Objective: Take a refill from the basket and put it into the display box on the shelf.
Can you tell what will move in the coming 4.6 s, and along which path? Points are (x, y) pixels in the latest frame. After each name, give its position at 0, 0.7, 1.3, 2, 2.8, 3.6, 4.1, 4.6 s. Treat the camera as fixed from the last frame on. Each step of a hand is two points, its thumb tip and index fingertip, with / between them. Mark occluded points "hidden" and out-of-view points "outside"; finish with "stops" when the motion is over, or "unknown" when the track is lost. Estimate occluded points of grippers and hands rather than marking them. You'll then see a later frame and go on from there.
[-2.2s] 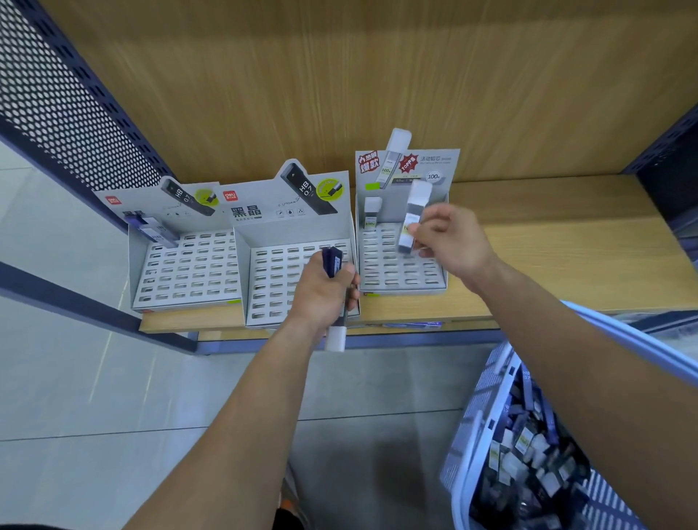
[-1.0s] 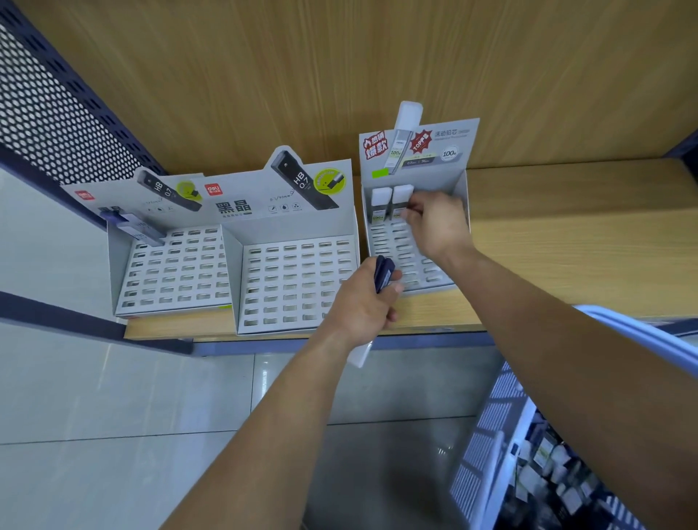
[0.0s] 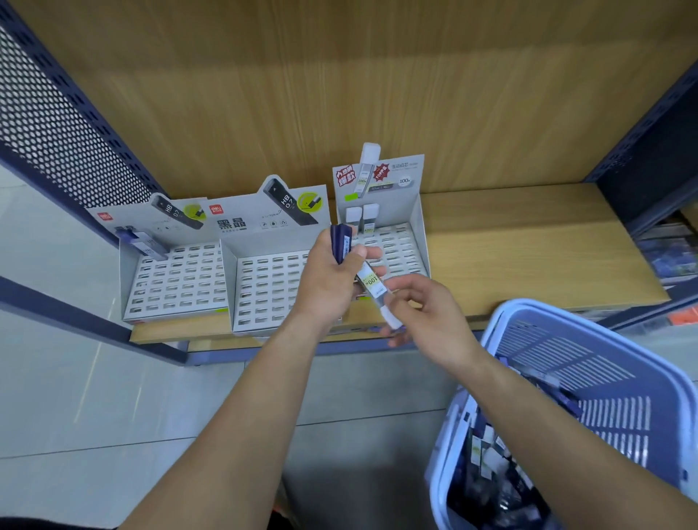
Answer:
white-capped lead refill case: (377, 293) (415, 225) (362, 220) (356, 223) stops
blue lead refill case: (345, 246) (365, 276) (364, 281) (360, 281) (358, 280) (344, 298) (313, 310) (275, 318)
blue lead refill case: (336, 244) (359, 274) (360, 281) (357, 282) (355, 281) (325, 318) (242, 291) (206, 284)
left hand: (357, 245)/(356, 230) (374, 278)/(371, 264) (373, 287)/(373, 272) (371, 290)/(374, 274) (370, 289)/(373, 273) (345, 263)/(371, 282) (293, 283)/(289, 291) (241, 271)/(246, 271)
right hand: (386, 295)/(383, 290) (431, 213)/(435, 212) (370, 211)/(366, 204) (366, 212)/(361, 209) (357, 212)/(356, 211) (374, 265)/(376, 268) (333, 266)/(327, 312) (289, 322)/(280, 291)

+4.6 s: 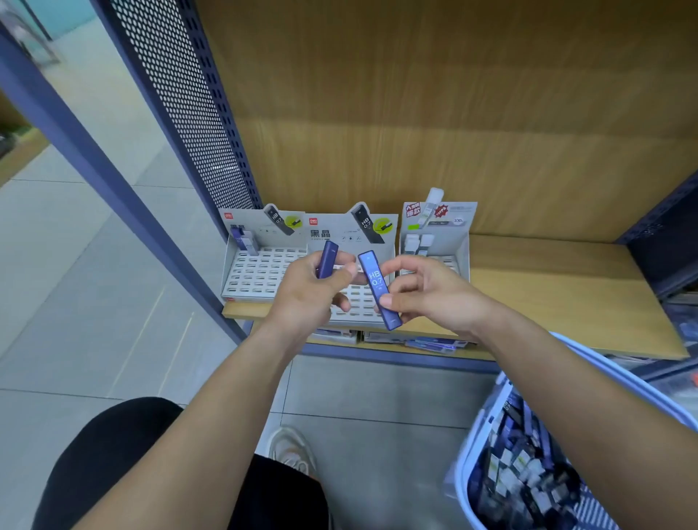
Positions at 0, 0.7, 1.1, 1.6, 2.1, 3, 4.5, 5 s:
blue lead refill case: (380, 290) (283, 240) (231, 236) stops
blue lead refill case: (326, 266) (255, 290) (237, 292) (225, 291) (224, 289) (227, 236) (218, 248) (218, 250)
left hand: (351, 261)/(352, 262) (260, 291)/(260, 287) (249, 287)/(250, 282) (241, 284)/(252, 290) (241, 281)/(252, 286) (240, 242)/(239, 242) (249, 295)/(250, 287) (249, 294)/(250, 286)
right hand: (378, 300)/(374, 279) (289, 232)/(285, 217) (238, 221)/(233, 217) (234, 230)/(230, 229) (230, 230)/(228, 231) (268, 249)/(272, 251) (230, 237)/(230, 236) (228, 242)/(227, 241)

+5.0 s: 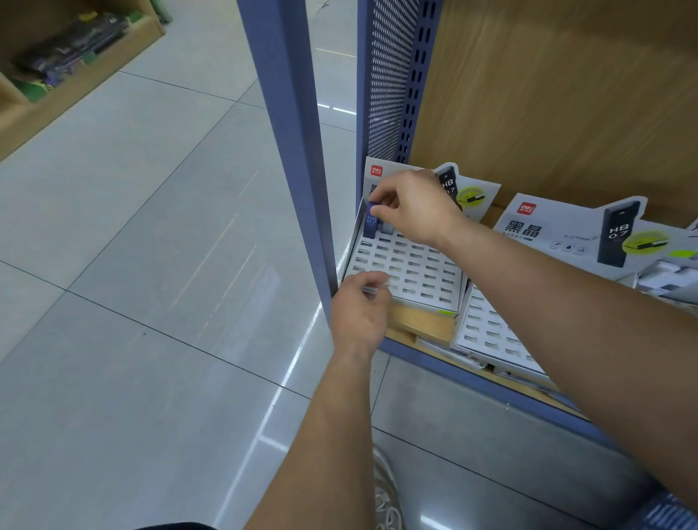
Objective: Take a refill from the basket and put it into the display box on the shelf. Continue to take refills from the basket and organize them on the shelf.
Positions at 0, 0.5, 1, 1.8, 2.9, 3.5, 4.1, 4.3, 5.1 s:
left hand: (383, 284)/(387, 274) (387, 285)/(385, 273) (602, 411)/(559, 354) outside outside/(678, 523) outside/(661, 523) outside/(655, 523) outside outside
right hand: (375, 207)/(372, 203) (376, 203)/(376, 200) outside outside outside outside outside outside outside

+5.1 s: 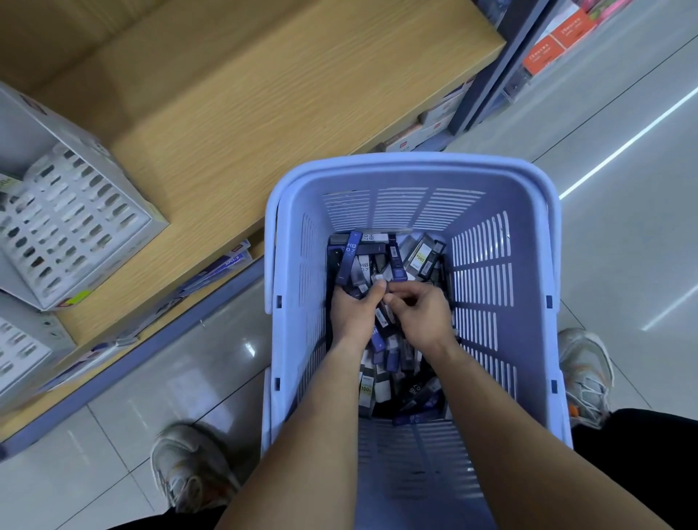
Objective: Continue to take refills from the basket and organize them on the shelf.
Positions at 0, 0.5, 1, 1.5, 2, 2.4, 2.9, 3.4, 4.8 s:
translucent white lead refill case: hidden (408, 285) (404, 308) (407, 300) outside outside outside outside outside
bunch of black and blue lead refill cases: (369, 301) (364, 316) (368, 351) (334, 367) outside outside outside outside outside
left hand: (384, 281)/(370, 277) (391, 307)/(374, 297) (399, 336)/(390, 322) (367, 345)/(361, 350) outside outside outside outside outside
right hand: (388, 294)/(386, 288) (415, 288)/(418, 270) (404, 297)/(405, 311) (428, 268)/(414, 279) unknown

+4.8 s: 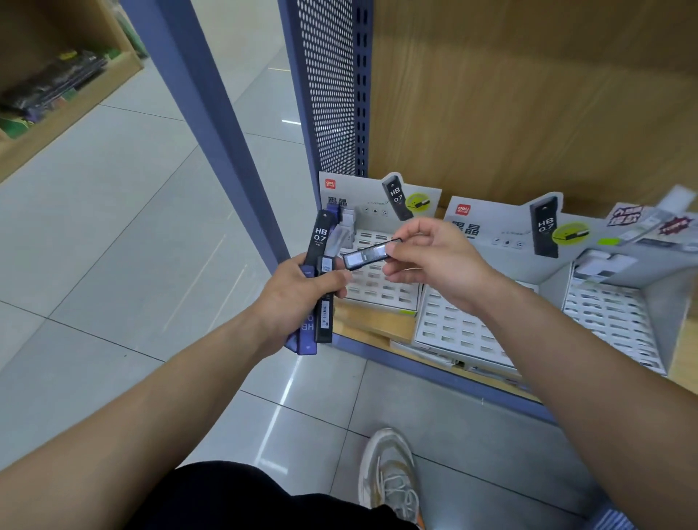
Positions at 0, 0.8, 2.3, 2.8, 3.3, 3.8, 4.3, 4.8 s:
black HB lead refill case: (371, 255) (411, 274) (369, 222) stops
translucent white lead refill case: (336, 244) (344, 242) (337, 250) (337, 251) (338, 251) (340, 252) (351, 248) (343, 254)
bunch of black and blue lead refill cases: (315, 286) (325, 281) (321, 286) (322, 286) (322, 287) (324, 288) (331, 285) (326, 289)
left hand: (349, 271)/(346, 271) (358, 270)/(354, 274) (348, 277)/(343, 281) (349, 277)/(343, 284) (350, 279)/(343, 286) (352, 280)/(346, 282) (363, 282)/(359, 278) (355, 282)/(351, 281)
right hand: (386, 250)/(391, 244) (399, 269)/(394, 259) (377, 213)/(375, 207) (378, 217)/(373, 215) (373, 213)/(369, 212) (384, 222)/(377, 216) (363, 243)/(359, 233) (369, 227)/(369, 210)

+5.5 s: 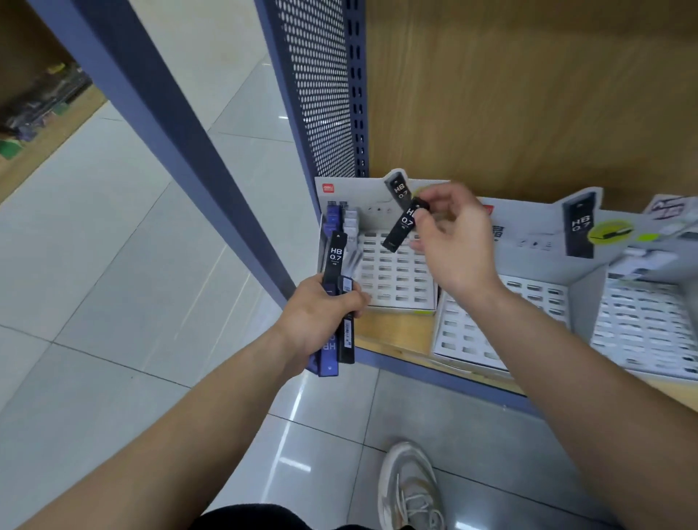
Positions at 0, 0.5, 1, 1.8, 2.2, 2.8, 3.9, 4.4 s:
black HB lead refill case: (406, 224) (660, 369) (504, 271) (480, 255) (472, 254) hidden hidden hidden
translucent white lead refill case: (351, 263) (515, 291) (465, 296) (451, 278) (443, 272) (471, 274) (510, 288) (397, 247)
bunch of black and blue lead refill cases: (334, 305) (474, 338) (434, 337) (421, 316) (413, 312) (436, 316) (402, 288) (320, 347)
left hand: (367, 299)/(362, 297) (521, 343)/(515, 346) (465, 340)/(462, 345) (457, 318)/(451, 316) (453, 312)/(447, 312) (481, 326)/(478, 322) (451, 276)/(449, 284) (359, 342)/(348, 344)
right hand: (419, 211)/(419, 197) (663, 350)/(675, 332) (513, 263)/(507, 254) (493, 255)/(486, 245) (486, 250)/(472, 248) (484, 265)/(473, 254) (520, 288)/(482, 244) (400, 225)/(402, 210)

